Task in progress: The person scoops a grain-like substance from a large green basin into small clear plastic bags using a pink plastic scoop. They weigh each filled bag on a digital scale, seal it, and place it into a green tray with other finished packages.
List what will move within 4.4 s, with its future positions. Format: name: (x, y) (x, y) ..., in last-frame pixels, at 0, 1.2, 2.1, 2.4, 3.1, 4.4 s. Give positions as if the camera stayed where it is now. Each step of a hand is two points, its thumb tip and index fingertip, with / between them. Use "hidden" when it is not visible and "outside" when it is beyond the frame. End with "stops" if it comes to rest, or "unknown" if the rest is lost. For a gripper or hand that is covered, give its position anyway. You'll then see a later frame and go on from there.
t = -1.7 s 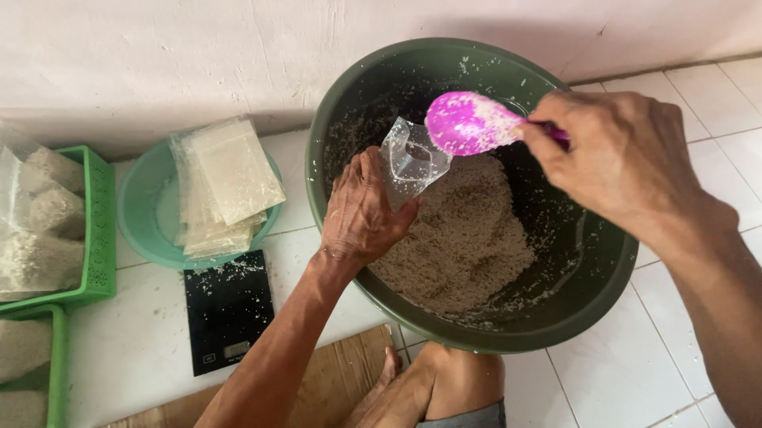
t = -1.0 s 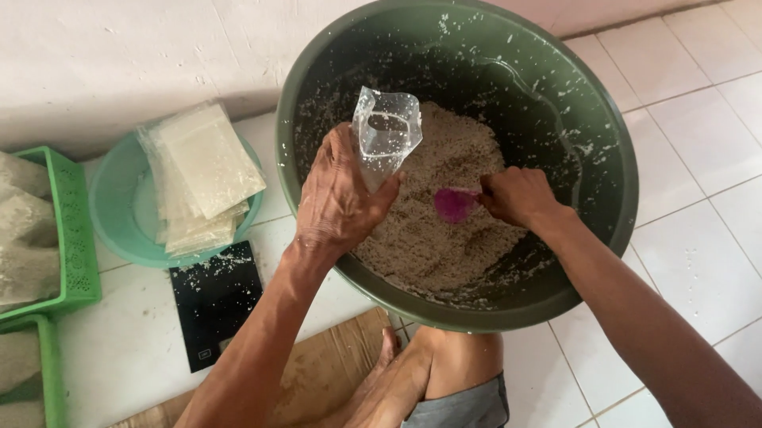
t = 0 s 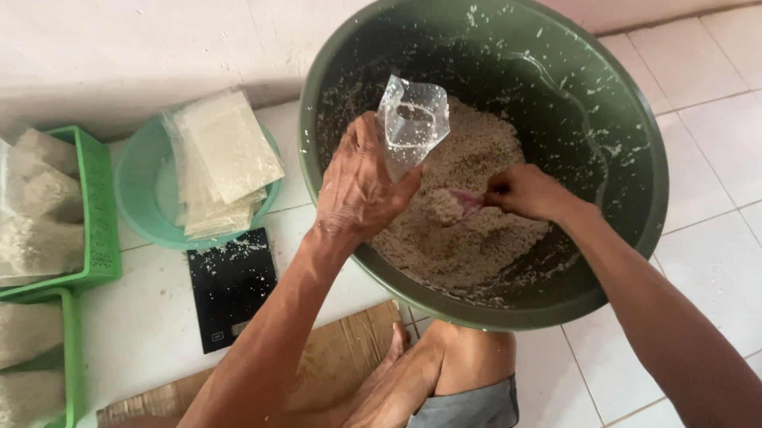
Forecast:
pink plastic scoop: (457, 204) (408, 134) (365, 85) outside outside (440, 190)
small clear plastic bag: (410, 128) (400, 136) (403, 140) (412, 108) (412, 86) (431, 104)
left hand: (422, 168)/(380, 116) (414, 173)/(383, 130) (432, 172)/(383, 108) (447, 193)/(363, 88) (432, 161)/(371, 85) (421, 161)/(386, 104)
right hand: (485, 196)/(490, 205) (465, 140)/(442, 91) (426, 136)/(429, 137) (439, 73)/(471, 92) (472, 58)/(488, 74) (450, 189)/(453, 195)

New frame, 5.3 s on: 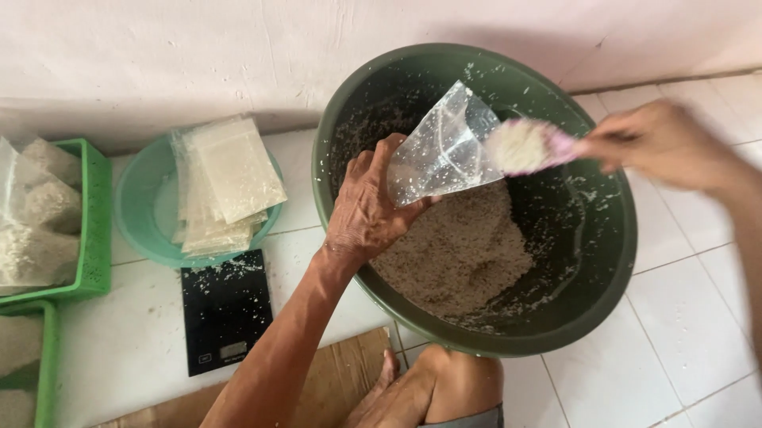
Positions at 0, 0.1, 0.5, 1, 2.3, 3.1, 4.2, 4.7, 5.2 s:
pink plastic scoop: (536, 146) (570, 114) (496, 133) (479, 120) (464, 254) (524, 178) (479, 127) (564, 104) (447, 226)
left hand: (436, 200)/(405, 138) (436, 201)/(405, 141) (438, 206)/(406, 145) (436, 200)/(398, 162) (435, 199)/(398, 158) (431, 201)/(402, 143) (433, 200)/(393, 166) (432, 201)/(390, 168) (439, 194)/(393, 130)
right hand: (579, 151)/(576, 154) (623, 117)/(615, 118) (551, 126)/(559, 135) (520, 111)/(530, 91) (485, 256)/(487, 252) (563, 176)/(561, 183) (518, 119)/(523, 103) (612, 114)/(611, 108) (470, 220)/(484, 227)

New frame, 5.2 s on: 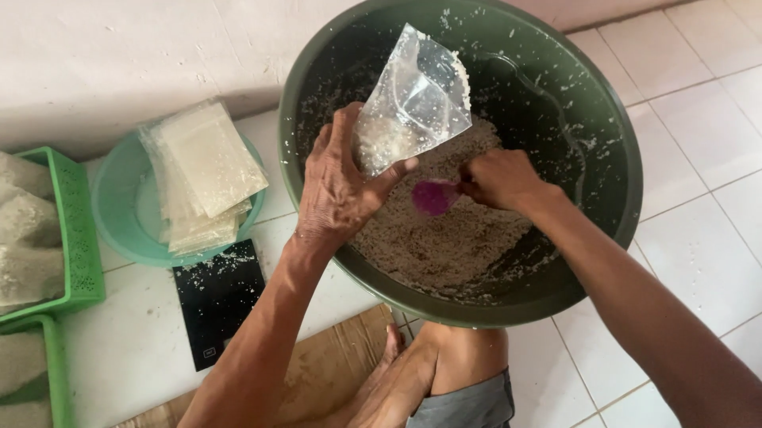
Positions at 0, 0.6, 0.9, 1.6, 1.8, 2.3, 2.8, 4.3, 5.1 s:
pink plastic scoop: (438, 195) (416, 216) (418, 217) (522, 88) (536, 47) (435, 108) (498, 48) (459, 169) (431, 93)
small clear plastic bag: (411, 105) (414, 111) (414, 110) (414, 118) (415, 120) (409, 120) (408, 118) (406, 108) (405, 118)
left hand: (414, 166)/(357, 99) (416, 165)/(366, 109) (414, 167)/(364, 112) (416, 172)/(372, 121) (417, 174)/(371, 120) (416, 177)/(364, 119) (414, 171)/(364, 155) (415, 164)/(365, 139) (410, 173)/(359, 155)
right hand: (461, 186)/(477, 191) (417, 212)/(437, 221) (426, 210)/(435, 219) (588, 89)/(581, 105) (597, 44)/(605, 62) (486, 96)/(528, 116) (566, 47)/(562, 40) (489, 171)/(494, 172) (482, 74)/(526, 98)

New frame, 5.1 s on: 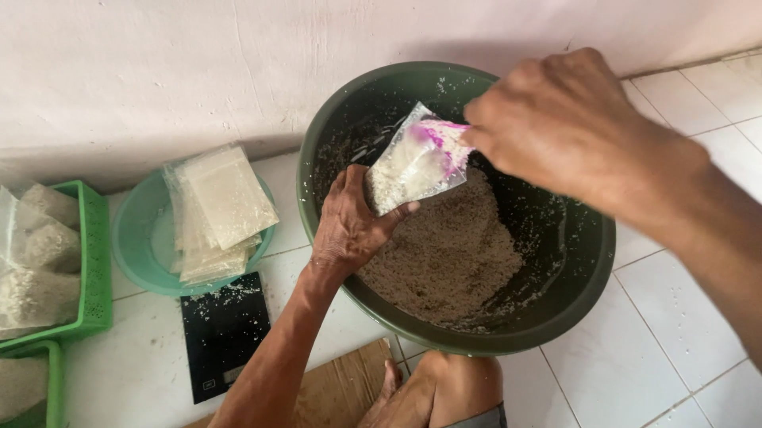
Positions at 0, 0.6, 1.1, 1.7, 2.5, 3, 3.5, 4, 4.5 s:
pink plastic scoop: (436, 144) (500, 148) (423, 227) (430, 227) (448, 229) hidden hidden hidden hidden
small clear plastic bag: (413, 163) (415, 156) (415, 154) (416, 156) (433, 190) (443, 232) (436, 229) (437, 225) (457, 219)
left hand: (417, 208)/(373, 193) (416, 201)/(373, 189) (419, 200)/(374, 175) (422, 203)/(377, 178) (427, 214)/(380, 155) (447, 251)/(419, 187) (415, 237)/(404, 204) (422, 239)/(410, 195) (484, 266)/(428, 185)
right hand: (477, 132)/(511, 151) (543, 162)/(536, 158) (431, 220)/(444, 225) (424, 232)/(420, 226) (441, 167)/(450, 165) (455, 202)/(463, 215) (460, 214)/(472, 225) (468, 213)/(477, 224) (478, 177)/(483, 192)

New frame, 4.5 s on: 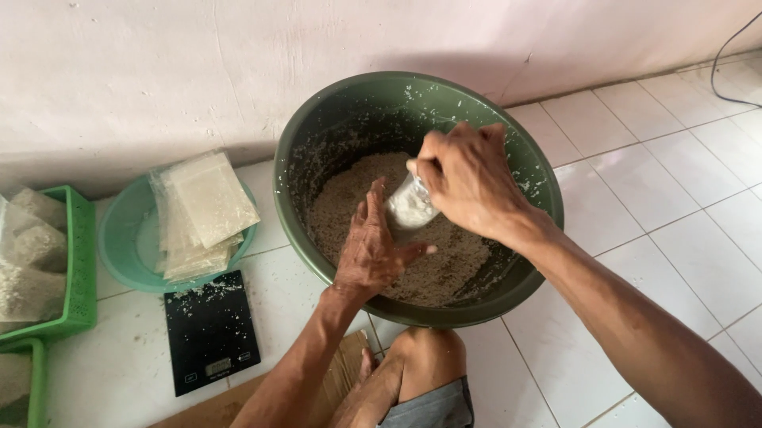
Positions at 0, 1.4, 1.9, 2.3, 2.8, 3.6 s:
small clear plastic bag: (411, 206) (417, 218) (420, 218) (427, 219) (411, 209) (411, 193)
left hand: (435, 245)/(386, 177) (395, 229)/(382, 194) (415, 241)/(395, 183) (433, 241)/(418, 202) (399, 229)/(383, 191) (413, 257)/(384, 178)
right hand: (427, 168)/(432, 181) (430, 207)/(438, 213) (431, 204)/(433, 210) (438, 195)/(438, 199) (443, 198)/(446, 210) (462, 177)/(452, 177)

